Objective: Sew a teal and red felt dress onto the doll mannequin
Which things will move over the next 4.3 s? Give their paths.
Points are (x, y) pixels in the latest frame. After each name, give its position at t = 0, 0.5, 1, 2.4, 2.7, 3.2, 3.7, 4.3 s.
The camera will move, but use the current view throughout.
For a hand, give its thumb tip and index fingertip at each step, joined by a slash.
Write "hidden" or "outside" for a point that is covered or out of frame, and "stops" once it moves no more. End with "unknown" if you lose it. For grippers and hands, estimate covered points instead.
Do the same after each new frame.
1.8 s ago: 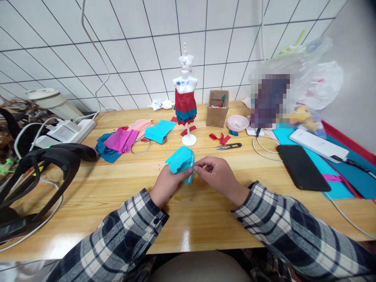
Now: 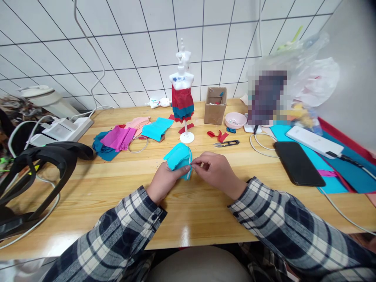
teal felt strip: (179, 158) (179, 158) (178, 157) (179, 158) (179, 158) (181, 159) (187, 167) (189, 170)
white tape backing strip: (190, 160) (190, 159) (187, 158) (189, 159) (190, 159) (191, 161) (201, 158) (205, 154)
left hand: (192, 167)/(190, 162) (193, 166)/(188, 168) (186, 166)/(181, 169) (187, 168)/(184, 170) (189, 167)/(187, 167) (191, 169)/(189, 169) (195, 176)/(195, 168) (196, 183)/(198, 172)
right hand: (194, 166)/(191, 167) (194, 165)/(191, 166) (191, 169)/(185, 168) (193, 168)/(188, 167) (192, 168)/(189, 167) (194, 167)/(192, 168) (207, 154)/(206, 154) (211, 147)/(211, 148)

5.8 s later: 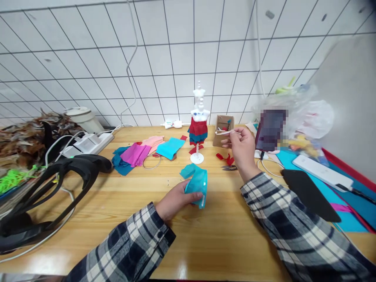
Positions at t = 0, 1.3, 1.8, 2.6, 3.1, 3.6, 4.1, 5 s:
teal felt strip: (197, 183) (204, 177) (220, 192) (212, 193) (212, 193) (212, 193) (211, 193) (214, 194)
left hand: (205, 195)/(202, 190) (208, 207)/(211, 197) (196, 185)/(199, 177) (202, 195)/(207, 184) (200, 196)/(208, 184) (203, 198)/(207, 188) (204, 202)/(209, 189) (210, 204)/(214, 191)
right hand: (232, 130)/(233, 131) (210, 185)/(209, 182) (235, 197)/(227, 190) (225, 185)/(220, 182) (229, 187)/(213, 185) (229, 188)/(216, 188) (221, 201)/(208, 188) (228, 187)/(218, 176)

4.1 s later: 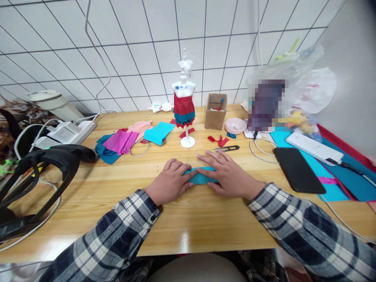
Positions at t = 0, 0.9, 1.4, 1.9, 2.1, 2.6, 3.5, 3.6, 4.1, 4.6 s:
teal felt strip: (200, 176) (204, 177) (194, 178) (190, 185) (192, 185) (191, 145) (190, 159) (192, 157) (203, 147) (201, 151)
left hand: (193, 185)/(199, 172) (199, 186)/(204, 174) (189, 171)/(192, 154) (188, 175)/(194, 171) (192, 178)/(193, 181) (185, 180)/(186, 182) (174, 161)/(173, 172) (183, 166)/(180, 178) (192, 160)/(196, 169) (190, 162)/(193, 168)
right hand: (211, 183)/(197, 171) (217, 168)/(208, 159) (211, 165)/(208, 166) (196, 174)/(188, 165) (196, 174)/(191, 164) (212, 151)/(213, 142) (197, 169)/(192, 170) (196, 166)/(194, 168) (203, 158)/(199, 160) (199, 164)/(194, 163)

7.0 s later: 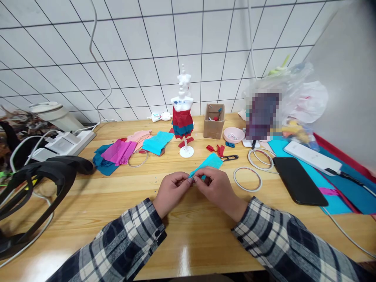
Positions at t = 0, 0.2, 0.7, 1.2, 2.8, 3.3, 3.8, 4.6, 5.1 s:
thin white tape roll: (248, 179) (248, 179) (248, 179) (240, 179) (277, 153) stops
right hand: (196, 178)/(194, 180) (196, 177)/(194, 179) (195, 181)/(192, 181) (237, 183)/(235, 187) unknown

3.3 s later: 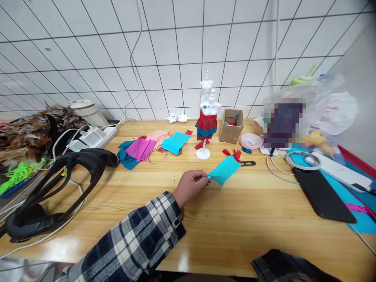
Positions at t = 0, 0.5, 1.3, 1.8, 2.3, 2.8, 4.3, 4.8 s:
teal felt strip: (225, 170) (226, 170) (226, 165) (227, 165) (227, 165) (219, 174) stops

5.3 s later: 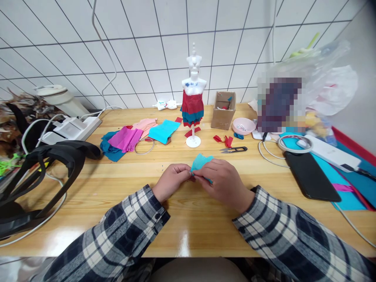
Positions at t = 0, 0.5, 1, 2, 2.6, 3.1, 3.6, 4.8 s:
right hand: (197, 177)/(195, 177) (199, 174)/(196, 174) (200, 174)/(198, 169) (202, 176)/(201, 177) (202, 173)/(201, 176) (201, 170)/(200, 173) (200, 172)/(197, 173) (201, 174)/(198, 175)

